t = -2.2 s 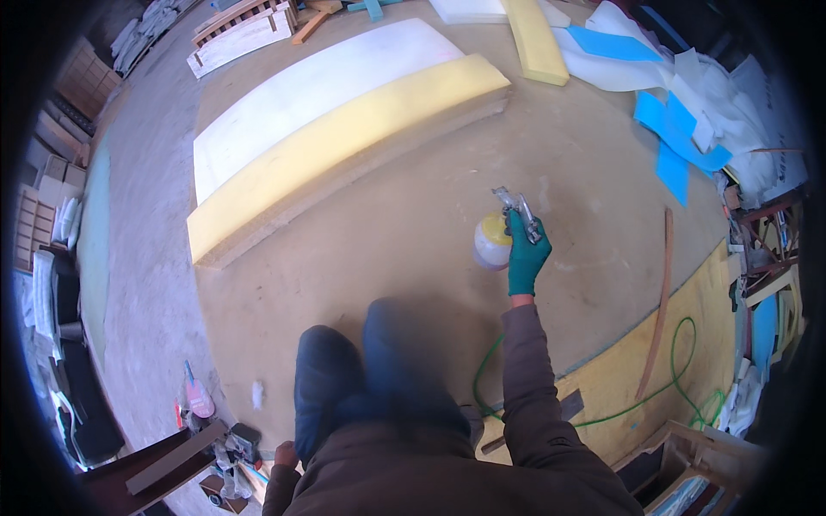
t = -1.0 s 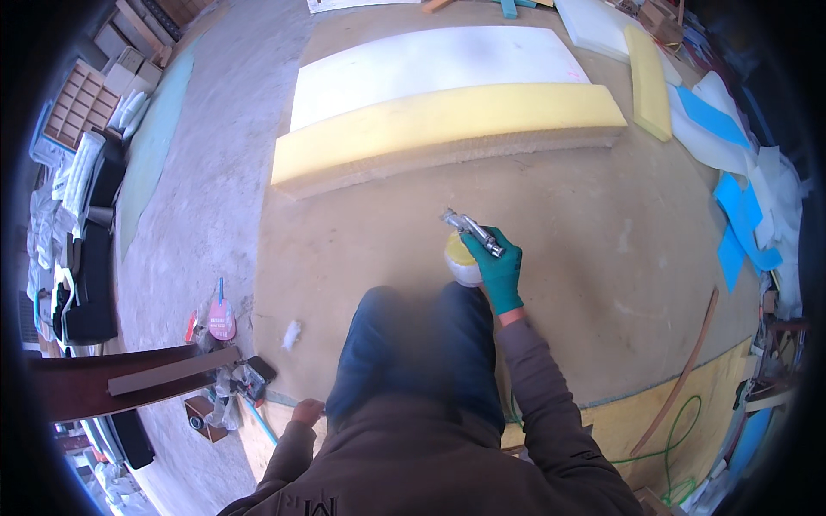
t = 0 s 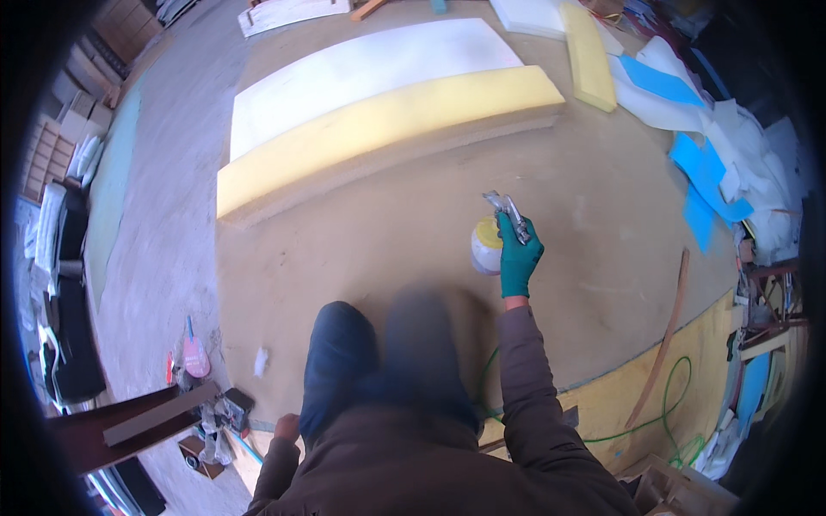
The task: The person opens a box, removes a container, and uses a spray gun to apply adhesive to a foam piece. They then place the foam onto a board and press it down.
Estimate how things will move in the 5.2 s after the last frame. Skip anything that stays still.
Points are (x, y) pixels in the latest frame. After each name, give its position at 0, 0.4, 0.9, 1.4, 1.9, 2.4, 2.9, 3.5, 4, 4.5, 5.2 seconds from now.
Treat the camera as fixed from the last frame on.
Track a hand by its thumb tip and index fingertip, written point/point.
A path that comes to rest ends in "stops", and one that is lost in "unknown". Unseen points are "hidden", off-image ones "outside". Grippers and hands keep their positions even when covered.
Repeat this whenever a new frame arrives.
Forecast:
spray gun with glue cup: (496, 233) (554, 226) (612, 247) (649, 390) (610, 438) (612, 421) (625, 416) hidden hidden hidden hidden
long yellow foam block: (385, 132) (385, 132) (385, 132) (385, 132) (385, 132) (385, 132) (385, 132) (385, 132) (385, 132) (385, 155) (393, 205)
small blue tape measure: hidden hidden hidden hidden hidden hidden (330, 356) (311, 372) (294, 386) stops
left hand: (300, 417)/(301, 420) (295, 417)/(293, 418) (301, 407)/(299, 407) (305, 382)/(305, 382) (297, 346)/(295, 350) (285, 335)/(283, 337) (346, 383)/(342, 375) (359, 357)/(345, 346) (284, 363)/(275, 354) (300, 148)/(289, 122) (312, 283)/(310, 285)
right hand: (502, 217)/(506, 218) (566, 212)/(565, 216) (638, 236)/(636, 233) (678, 393)/(683, 383) (648, 441)/(651, 435) (623, 421)/(623, 423) (618, 394)/(615, 395) (529, 246)/(531, 239) (405, 124)/(411, 96) (401, 114)/(401, 96) (457, 245)/(459, 239)

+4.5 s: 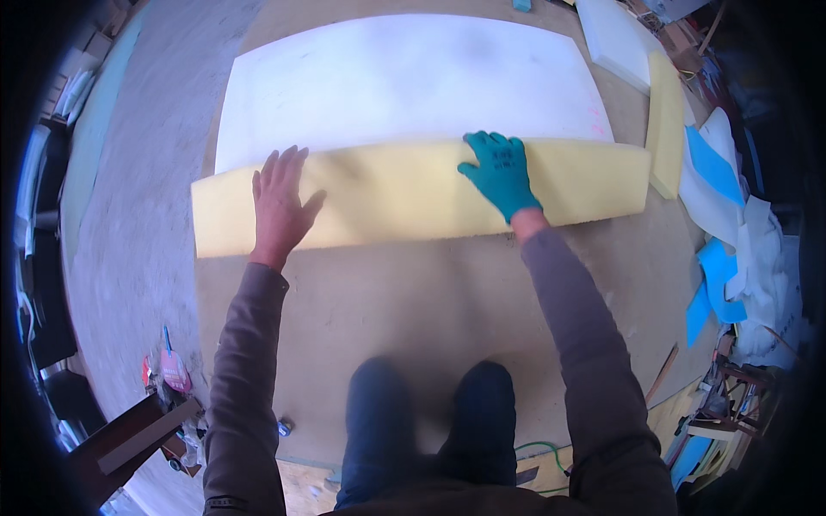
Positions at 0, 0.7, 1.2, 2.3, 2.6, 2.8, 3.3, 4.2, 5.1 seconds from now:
long yellow foam block: (419, 191) (419, 268) (407, 267) (358, 271) (348, 272) (345, 274) (390, 268) (489, 240) (506, 255)
left hand: (314, 192)/(303, 151) (317, 361)/(314, 361) (237, 272)/(227, 279) (249, 276)/(241, 277) (240, 275)/(237, 277) (238, 273)/(237, 277) (238, 276)/(233, 277) (577, 177)/(586, 170) (605, 194)/(605, 192)
right hand: (463, 167)/(469, 138) (484, 343)/(486, 332) (445, 310)/(442, 307) (234, 242)/(237, 237) (240, 239)/(238, 238) (242, 239)/(240, 241) (280, 202)/(279, 182) (596, 264)/(604, 271) (588, 270)/(589, 283)

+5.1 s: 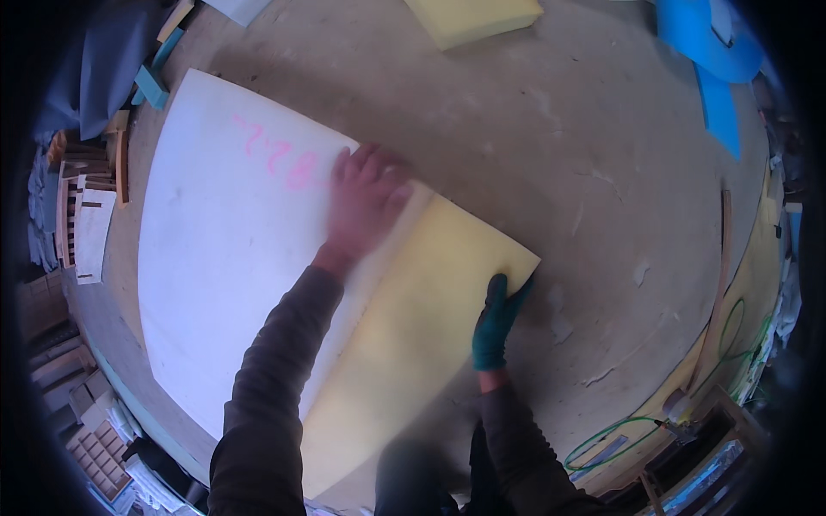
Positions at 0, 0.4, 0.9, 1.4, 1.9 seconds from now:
left hand: (404, 187)/(407, 173) (407, 185)/(413, 164) (415, 197)/(424, 177) (413, 194)/(421, 171) (361, 275)/(369, 241)
right hand: (496, 279)/(524, 268) (459, 232)/(491, 203) (460, 214)/(467, 217) (449, 199)/(453, 204) (472, 313)/(502, 295)

